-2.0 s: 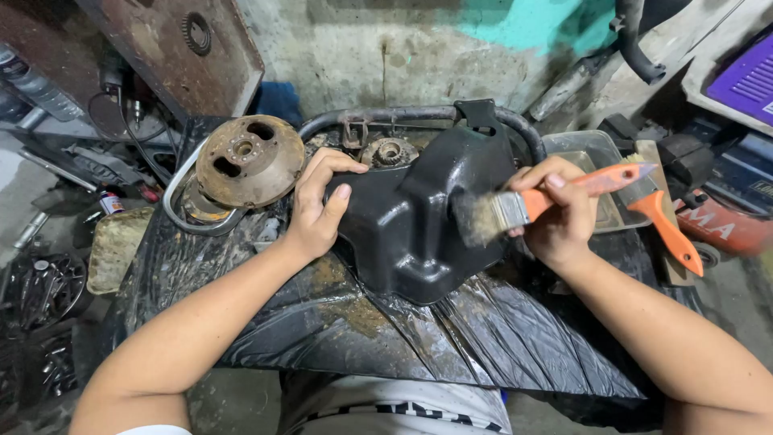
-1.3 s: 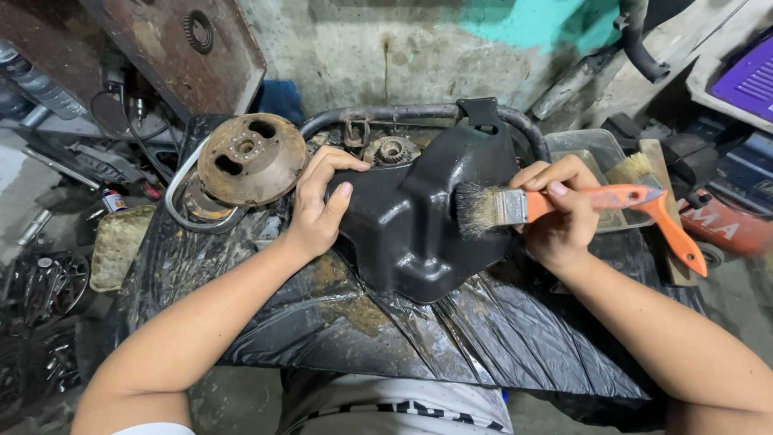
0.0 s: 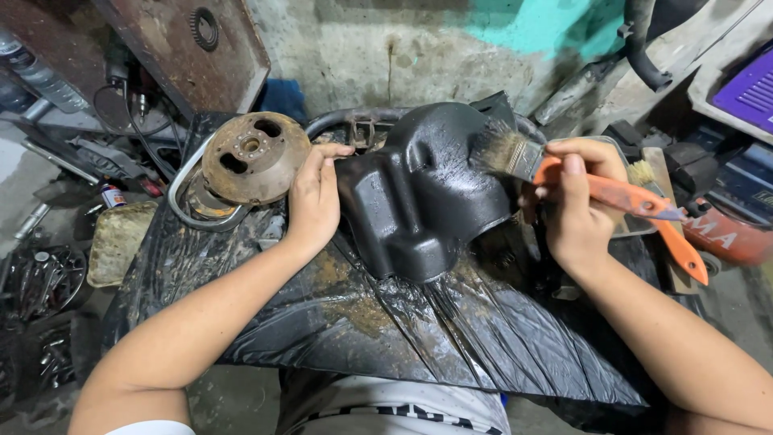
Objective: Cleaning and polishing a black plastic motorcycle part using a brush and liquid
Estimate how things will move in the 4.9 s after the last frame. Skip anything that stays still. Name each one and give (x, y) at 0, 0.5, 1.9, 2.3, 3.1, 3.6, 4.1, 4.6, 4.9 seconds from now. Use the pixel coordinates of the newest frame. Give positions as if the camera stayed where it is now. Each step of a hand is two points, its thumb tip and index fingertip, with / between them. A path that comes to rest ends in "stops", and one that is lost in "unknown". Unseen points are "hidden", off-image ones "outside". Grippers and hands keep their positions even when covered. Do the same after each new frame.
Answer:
black plastic motorcycle cover: (429, 187) (430, 183) (438, 187) (436, 207) (437, 210) (438, 207) (451, 209) (435, 190) (428, 184)
orange-handled paintbrush with dark wet bristles: (574, 178) (583, 204) (604, 175) (596, 160) (581, 161) (583, 166) (591, 162) (584, 162) (573, 160)
left hand: (323, 158)/(347, 153) (329, 159)/(339, 141) (384, 201)/(373, 157) (390, 228)/(376, 170) (386, 240)/(339, 129) (410, 243)/(392, 172) (408, 259)/(404, 207) (374, 235)/(384, 159) (363, 209)/(368, 129)
right hand: (570, 161)/(549, 154) (591, 183)/(556, 184) (624, 153)/(588, 145) (605, 138)/(591, 123) (598, 147)/(576, 138) (593, 147)/(575, 142) (606, 146)/(582, 140) (596, 144)/(576, 141) (586, 144)/(567, 139)

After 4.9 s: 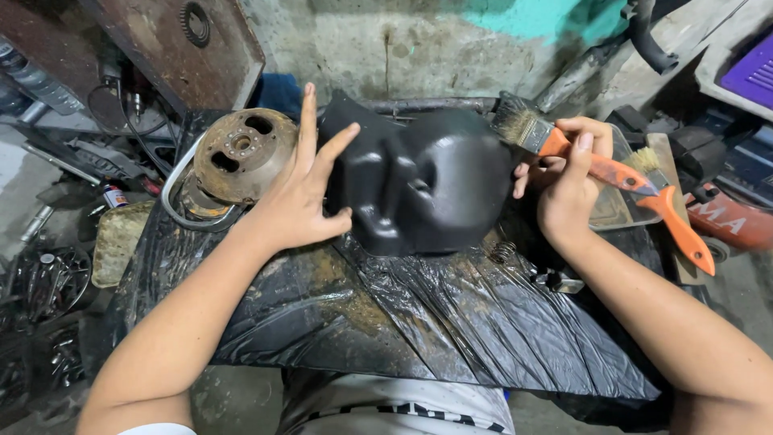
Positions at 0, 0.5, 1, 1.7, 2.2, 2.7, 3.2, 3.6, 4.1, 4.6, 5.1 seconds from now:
orange-handled paintbrush with dark wet bristles: (572, 151) (571, 180) (554, 207) (589, 178) (518, 264) (441, 283) (439, 283) (444, 277) (525, 204) (532, 180) (553, 171)
left hand: (358, 206)/(358, 124) (357, 208)/(335, 113) (372, 232)/(333, 120) (359, 193)/(329, 120) (359, 196)/(334, 118) (358, 196)/(333, 119) (359, 196)/(334, 119) (359, 197)/(334, 118) (364, 208)/(331, 119) (372, 249)/(331, 122) (373, 249)/(330, 122)
right hand: (586, 134)/(567, 129) (593, 165)/(566, 154) (571, 197)/(539, 188) (596, 148)/(564, 154) (497, 264)/(473, 249) (412, 281)/(414, 271) (408, 278)/(411, 266) (409, 270)/(410, 259) (500, 187)/(487, 176) (553, 157)/(508, 178) (571, 144)/(543, 170)

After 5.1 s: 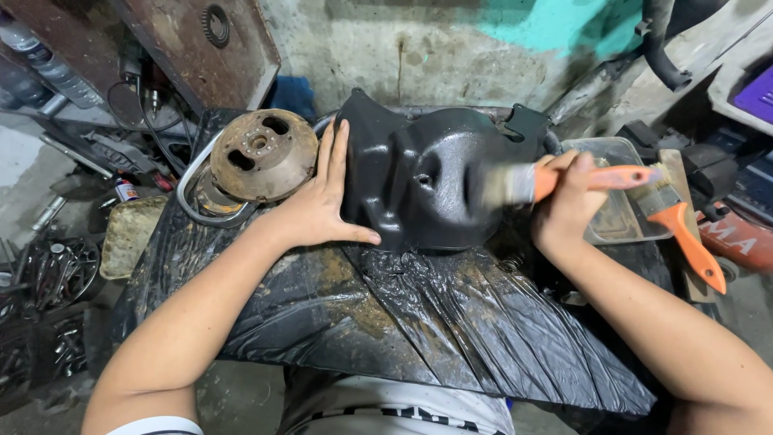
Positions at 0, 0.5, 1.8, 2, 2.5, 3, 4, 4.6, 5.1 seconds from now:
black plastic motorcycle cover: (432, 175) (432, 176) (432, 176) (433, 178) (435, 176) (434, 175) (431, 181) (450, 192) (467, 238)
orange-handled paintbrush with dark wet bristles: (565, 181) (547, 183) (606, 134) (579, 193) (522, 277) (559, 241) (562, 221) (650, 124) (656, 116)
left hand: (383, 251)/(347, 125) (381, 250)/(346, 125) (374, 200)/(343, 124) (372, 198)/(343, 124) (370, 196)/(341, 121) (370, 196)/(341, 120) (370, 192)/(325, 109) (393, 230)/(349, 109) (463, 322)/(561, 333)
right hand: (584, 155)/(555, 180) (549, 160)/(530, 194) (563, 127)/(568, 157) (548, 197)/(534, 196) (484, 285)/(480, 289) (522, 257)/(510, 258) (525, 246)/(495, 212) (603, 142)/(611, 135) (636, 137)/(646, 144)

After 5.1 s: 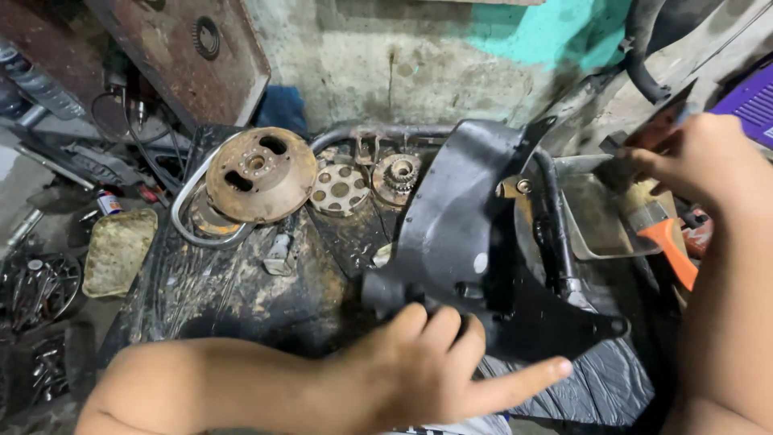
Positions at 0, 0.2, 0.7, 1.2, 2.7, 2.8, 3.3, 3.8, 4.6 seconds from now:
black plastic motorcycle cover: (471, 260) (465, 269) (464, 281) (458, 281) (438, 271) (438, 269) (453, 245) (448, 237) (450, 235)
orange-handled paintbrush with dark wet bristles: (646, 137) (639, 142) (644, 146) (655, 151) (462, 236) (459, 227) (523, 223) (465, 249) (468, 279)
left hand: (474, 350)/(571, 361) (510, 384)/(587, 389) (467, 168)/(464, 94) (443, 166)/(464, 137) (311, 206)/(367, 190) (328, 223)/(371, 194) (383, 273)/(344, 200) (313, 254)/(378, 214) (310, 197)/(379, 195)
right hand: (627, 156)/(636, 163) (616, 163)/(633, 171) (629, 156)/(639, 148) (620, 156)/(621, 153) (443, 247)/(428, 235) (446, 231)/(431, 225) (491, 230)/(482, 211) (442, 244)/(441, 234) (435, 272)/(437, 283)

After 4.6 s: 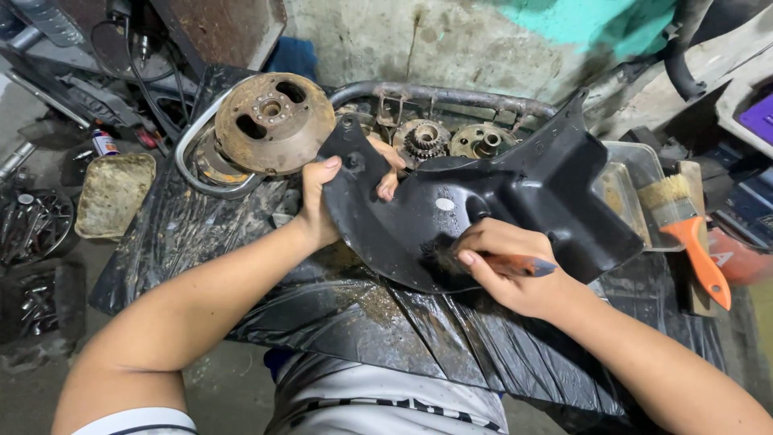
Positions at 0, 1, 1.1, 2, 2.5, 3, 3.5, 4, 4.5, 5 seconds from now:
orange-handled paintbrush with dark wet bristles: (493, 260) (482, 227) (481, 225) (484, 247) (465, 244) (506, 256) (468, 233) (489, 243) (480, 242) (487, 249)
left hand: (332, 154)/(405, 162) (369, 169)/(427, 165) (359, 157)/(426, 163) (328, 144)/(414, 155) (327, 151)/(406, 170) (340, 147)/(410, 168) (340, 146)/(420, 162) (327, 148)/(412, 137) (329, 146)/(412, 143) (326, 145)/(409, 144)
right hand: (459, 249)/(458, 261) (468, 223)/(459, 202) (469, 221)/(459, 202) (459, 243)/(465, 256) (467, 248)/(459, 232) (479, 243)/(486, 264) (470, 226)/(451, 223) (483, 227)/(466, 237) (480, 232)/(463, 234) (476, 231)/(462, 240)

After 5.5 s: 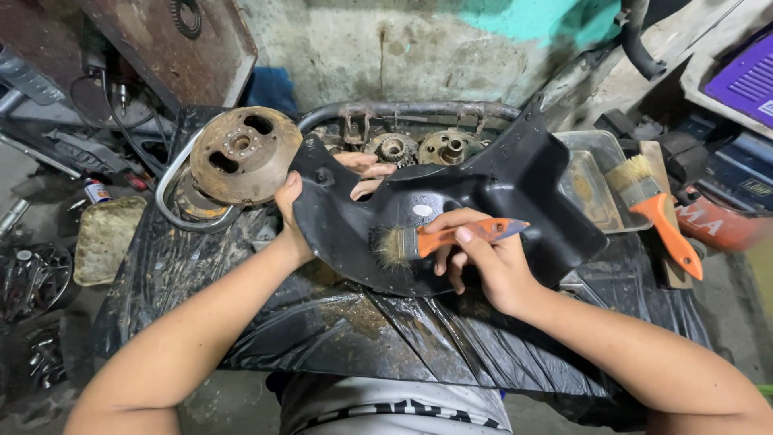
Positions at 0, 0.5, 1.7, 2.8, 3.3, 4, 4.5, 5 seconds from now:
black plastic motorcycle cover: (449, 211) (438, 213) (396, 232) (391, 243) (395, 238) (368, 189) (371, 199) (367, 201)
orange-handled paintbrush with dark wet bristles: (444, 238) (436, 239) (521, 170) (508, 192) (505, 185) (506, 188) (497, 199) (498, 194)
left hand: (293, 171)/(371, 155) (294, 181)/(368, 183) (341, 223)/(367, 211) (360, 185)/(387, 166) (337, 354)/(284, 241) (307, 219)/(253, 149) (330, 199)/(328, 135) (282, 210)/(299, 114)
right hand: (459, 229)/(431, 231) (440, 243)/(423, 234) (507, 150)/(505, 160) (490, 181)/(486, 197) (488, 168)/(489, 194) (490, 177)/(485, 188) (479, 189)/(473, 202) (476, 185)/(483, 199)

